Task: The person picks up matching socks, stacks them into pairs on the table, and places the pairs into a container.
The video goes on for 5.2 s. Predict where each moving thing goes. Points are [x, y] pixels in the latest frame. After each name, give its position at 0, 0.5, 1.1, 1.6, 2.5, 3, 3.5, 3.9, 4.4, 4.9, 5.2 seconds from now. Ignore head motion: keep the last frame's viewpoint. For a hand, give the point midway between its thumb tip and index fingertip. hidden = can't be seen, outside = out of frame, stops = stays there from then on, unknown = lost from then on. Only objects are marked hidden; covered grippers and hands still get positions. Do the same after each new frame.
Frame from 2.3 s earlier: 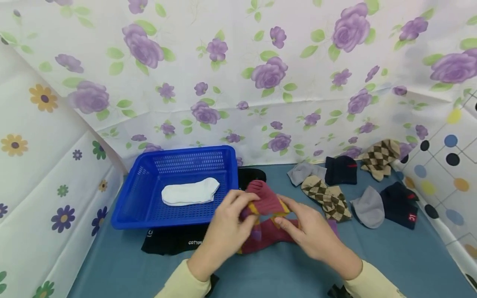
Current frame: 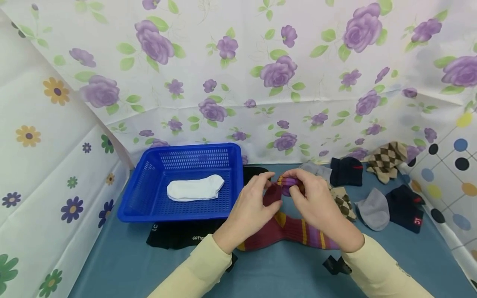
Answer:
maroon sock with yellow heel and purple striped cuff: [274, 191] [280, 188] [285, 200] [286, 212] [286, 215] [283, 224] [282, 226] [281, 229] [278, 229] stops
left hand: [276, 187] [268, 196] [253, 204] [255, 211] [255, 217] [248, 228] [249, 239] [248, 244] [246, 238] [245, 235] [241, 236]
right hand: [283, 180] [287, 182] [315, 190] [318, 207] [316, 201] [319, 225] [319, 224] [314, 233] [286, 226] [282, 227] [297, 225]

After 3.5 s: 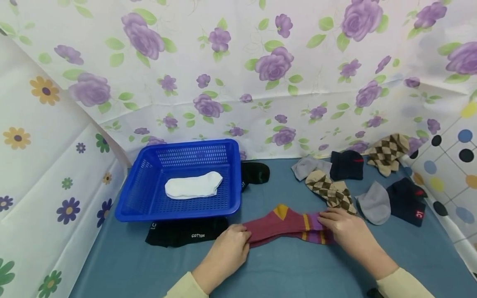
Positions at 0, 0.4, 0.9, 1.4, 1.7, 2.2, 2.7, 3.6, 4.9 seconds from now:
maroon sock with yellow heel and purple striped cuff: [281, 223] [280, 225] [277, 226] [274, 225] [275, 226] [277, 228] [277, 230] [275, 228] [174, 172]
left hand: [247, 237] [247, 241] [244, 235] [243, 232] [240, 234] [242, 234] [241, 233] [238, 237] [144, 173]
right hand: [318, 220] [313, 229] [284, 223] [281, 224] [296, 221] [310, 221] [315, 230] [317, 220] [223, 169]

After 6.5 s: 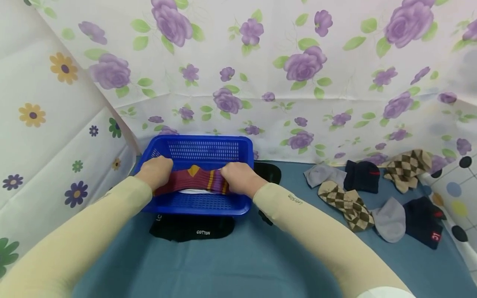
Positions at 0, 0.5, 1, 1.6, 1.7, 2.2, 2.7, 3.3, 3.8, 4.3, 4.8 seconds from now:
black sock with white COTTON lettering: [191, 228] [191, 228] [191, 228] [191, 228] [191, 228] [191, 228] [197, 232] [219, 234] [266, 237] [294, 237] [310, 225]
left hand: [166, 171] [167, 178] [201, 162] [256, 190] [264, 200] [270, 236] [220, 231] [230, 237] [264, 237] [285, 226] [272, 223]
right hand: [224, 181] [225, 183] [228, 171] [275, 189] [282, 197] [295, 223] [292, 223] [292, 229] [285, 234] [290, 225] [312, 208]

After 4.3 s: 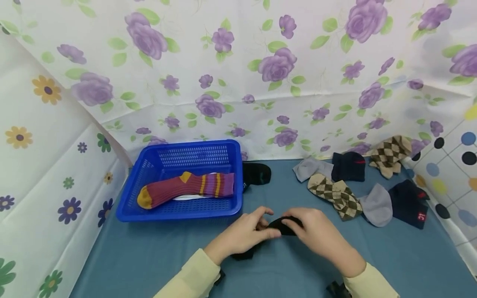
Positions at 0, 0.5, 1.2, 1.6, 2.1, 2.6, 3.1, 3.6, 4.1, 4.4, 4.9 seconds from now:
black sock with white COTTON lettering: [271, 228] [283, 215] [265, 216] [271, 218] [272, 225] [284, 220] [279, 222] [276, 230] [270, 228] stops
left hand: [274, 221] [261, 220] [261, 204] [271, 206] [282, 206] [274, 218] [260, 217] [251, 223] [250, 226] [251, 233] [250, 232]
right hand: [278, 220] [297, 201] [290, 200] [270, 214] [284, 209] [302, 198] [299, 202] [294, 212] [288, 222] [288, 227] [286, 226]

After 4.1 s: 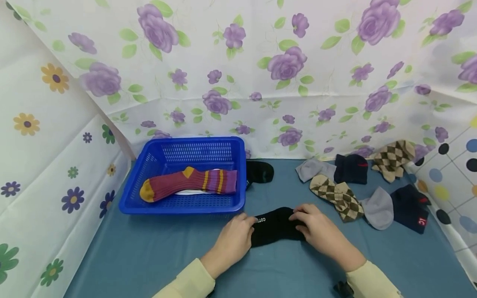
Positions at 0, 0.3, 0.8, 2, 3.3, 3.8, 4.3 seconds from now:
black sock with white COTTON lettering: [259, 172] [259, 172] [259, 172] [252, 172] [282, 190] [285, 194] [286, 204]
left hand: [252, 224] [253, 231] [251, 230] [254, 224] [273, 187] [272, 200] [256, 208]
right hand: [290, 221] [289, 227] [288, 225] [248, 172] [282, 171] [300, 169] [313, 188]

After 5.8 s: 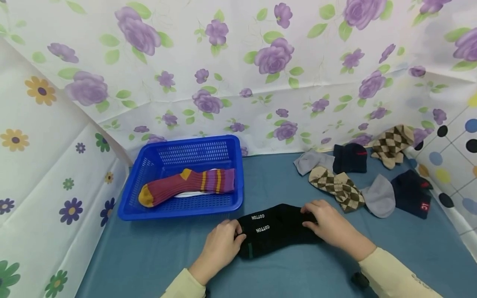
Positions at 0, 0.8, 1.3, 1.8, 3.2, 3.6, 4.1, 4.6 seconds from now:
black sock with white COTTON lettering: [278, 232] [278, 217] [279, 221] [278, 223] [276, 223] [277, 222] [278, 224] [279, 227]
left hand: [242, 232] [239, 218] [243, 223] [238, 222] [252, 220] [243, 215] [243, 218] [245, 227]
right hand: [297, 217] [300, 209] [299, 214] [298, 215] [286, 215] [297, 210] [297, 217] [303, 221]

